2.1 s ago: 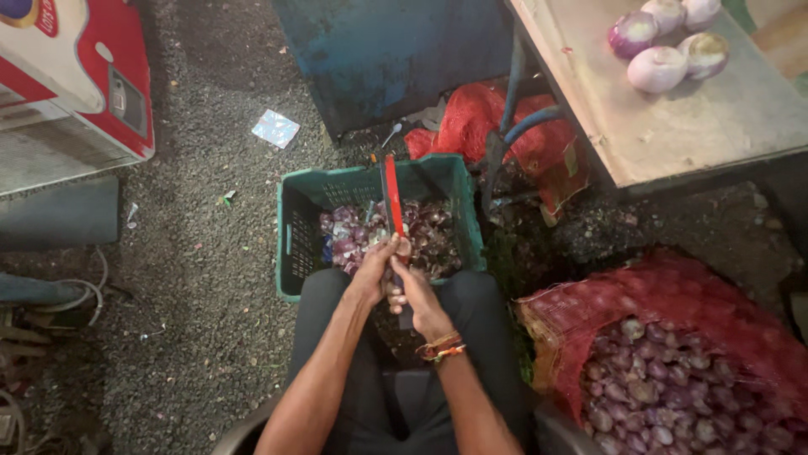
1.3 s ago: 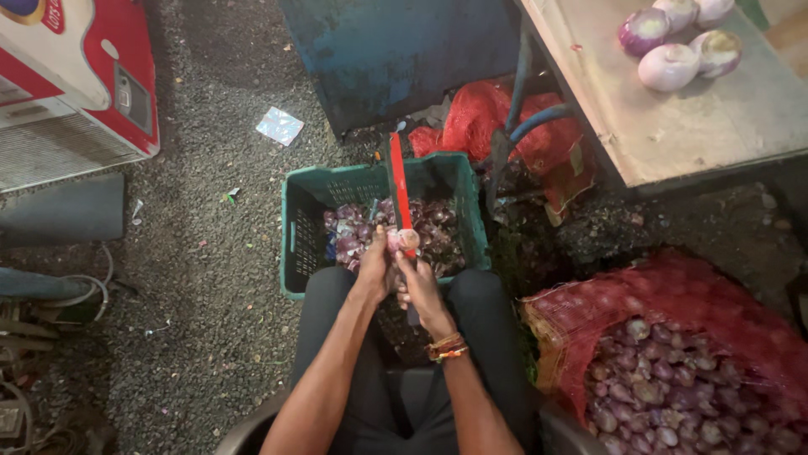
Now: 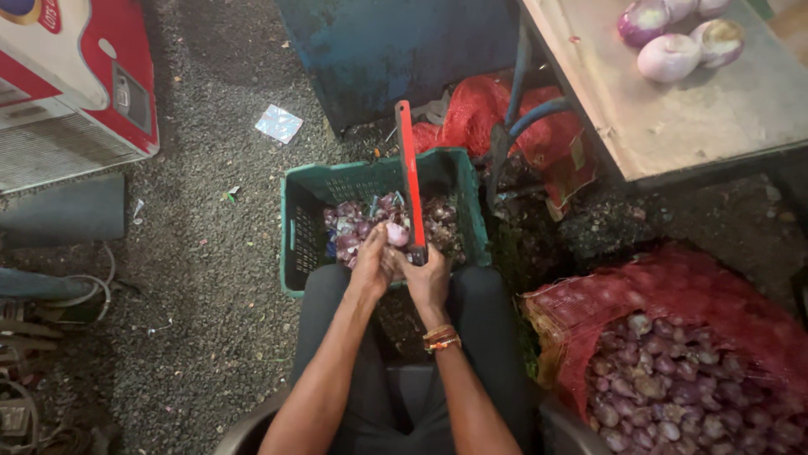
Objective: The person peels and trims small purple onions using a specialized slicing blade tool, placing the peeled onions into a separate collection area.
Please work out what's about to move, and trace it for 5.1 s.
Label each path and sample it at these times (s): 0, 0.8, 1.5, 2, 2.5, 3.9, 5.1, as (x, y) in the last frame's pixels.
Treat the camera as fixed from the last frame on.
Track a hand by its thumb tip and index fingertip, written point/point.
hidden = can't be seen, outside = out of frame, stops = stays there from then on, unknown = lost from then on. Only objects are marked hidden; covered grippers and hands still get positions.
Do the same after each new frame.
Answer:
long red-bladed knife: (414, 202) (387, 218) (399, 210) (397, 213) (397, 211) (410, 208) (397, 211)
small purple onion: (396, 235) (379, 226) (392, 236) (385, 236) (389, 236) (395, 239) (387, 240)
left hand: (381, 226)/(388, 222) (368, 220)/(372, 214) (383, 229)/(392, 219) (383, 235)/(379, 223) (386, 237)/(382, 225) (384, 239)/(397, 216) (386, 237)/(390, 219)

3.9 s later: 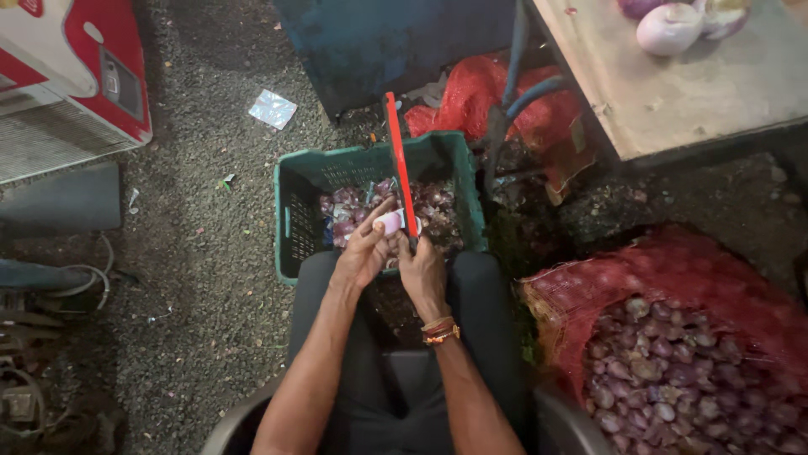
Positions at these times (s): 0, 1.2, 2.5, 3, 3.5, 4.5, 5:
long red-bladed knife: (405, 190) (392, 194) (391, 193) (396, 189) (384, 202) (379, 198) (392, 191)
left hand: (379, 222)/(392, 198) (381, 221)/(385, 201) (381, 222)/(378, 205) (381, 222)/(388, 206) (388, 228)/(372, 202) (387, 224)/(384, 210) (385, 226)/(389, 210)

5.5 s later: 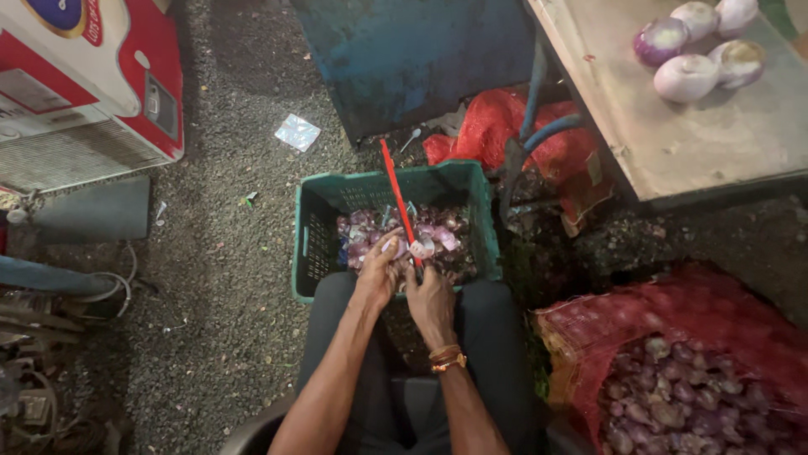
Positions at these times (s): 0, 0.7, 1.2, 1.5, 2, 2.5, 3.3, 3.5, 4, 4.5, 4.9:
long red-bladed knife: (405, 220) (395, 222) (390, 217) (415, 219) (393, 225) (405, 226) (497, 238) (582, 269) outside outside (702, 372)
small purple onion: (394, 246) (388, 241) (388, 244) (387, 241) (385, 245) (389, 245) (483, 152) (583, 76) (573, 79) (547, 64) (547, 64)
left hand: (396, 242)/(401, 230) (397, 245)/(377, 217) (399, 248)/(373, 226) (395, 248)/(370, 224) (394, 246)/(370, 220) (387, 247)/(369, 220) (528, 170)/(495, 109) (634, 101)/(640, 22) (645, 104)/(655, 44) (616, 169)/(608, 145) (650, 385)/(671, 361)
right hand: (409, 268)/(420, 274) (408, 270)/(419, 259) (408, 268)/(419, 262) (421, 265)/(436, 258) (407, 270)/(418, 260) (412, 270)/(424, 262) (466, 256)/(454, 265) (542, 271)/(524, 274) outside outside (665, 382)/(670, 390)

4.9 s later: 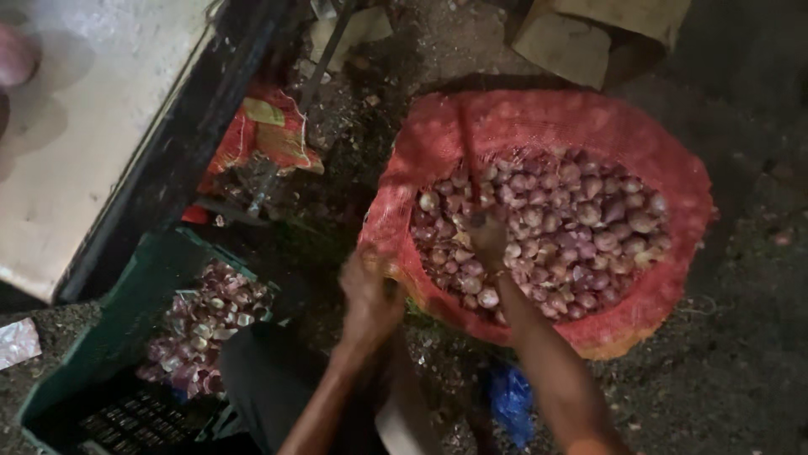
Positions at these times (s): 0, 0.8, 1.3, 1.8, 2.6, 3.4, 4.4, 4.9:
long red-bladed knife: (475, 183) (514, 191) (330, 251) (300, 266) (25, 380) (105, 402) (121, 392) (112, 395)
small brownish-purple onion: hidden (478, 225) (333, 317) (94, 405) (122, 394) (110, 407) (141, 385) (143, 387)
left hand: (400, 281)/(391, 252) (398, 297)/(394, 274) (331, 318)/(351, 308) (75, 413)/(97, 389) (97, 405)/(96, 381) (90, 407)/(97, 392) (120, 385)/(140, 377) (122, 386)/(141, 379)
right hand: (461, 217)/(472, 217) (465, 223)/(507, 215) (331, 337)/(343, 308) (317, 317)/(333, 309) (83, 405)/(128, 406) (140, 434)/(166, 436) (144, 420)/(165, 428) (142, 424)/(160, 433)

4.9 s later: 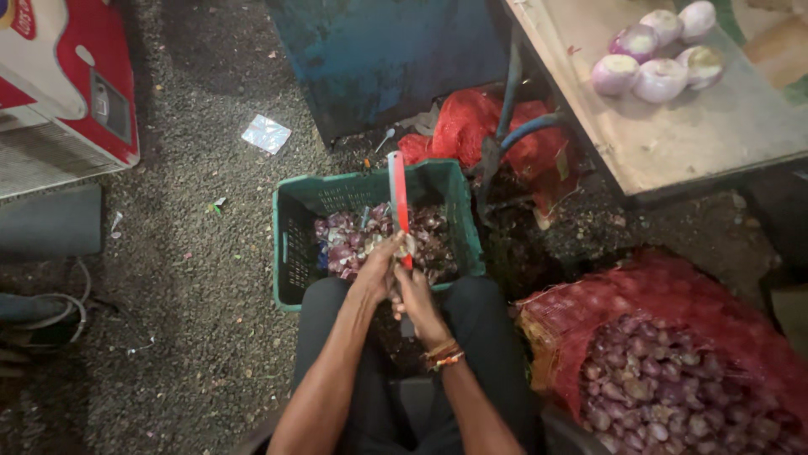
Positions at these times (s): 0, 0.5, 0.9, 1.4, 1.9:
long red-bladed knife: (404, 234) (393, 236) (399, 232) (421, 232) (410, 232)
small brownish-purple onion: (404, 245) (394, 238) (403, 251) (376, 233) (376, 229)
left hand: (399, 233)/(406, 240) (391, 227)/(399, 237) (403, 246)/(402, 249) (382, 230)/(375, 213) (365, 220)/(381, 218)
right hand: (398, 266)/(395, 281) (391, 270)/(390, 283) (395, 263)/(393, 280) (429, 244)/(412, 275) (401, 257)/(402, 279)

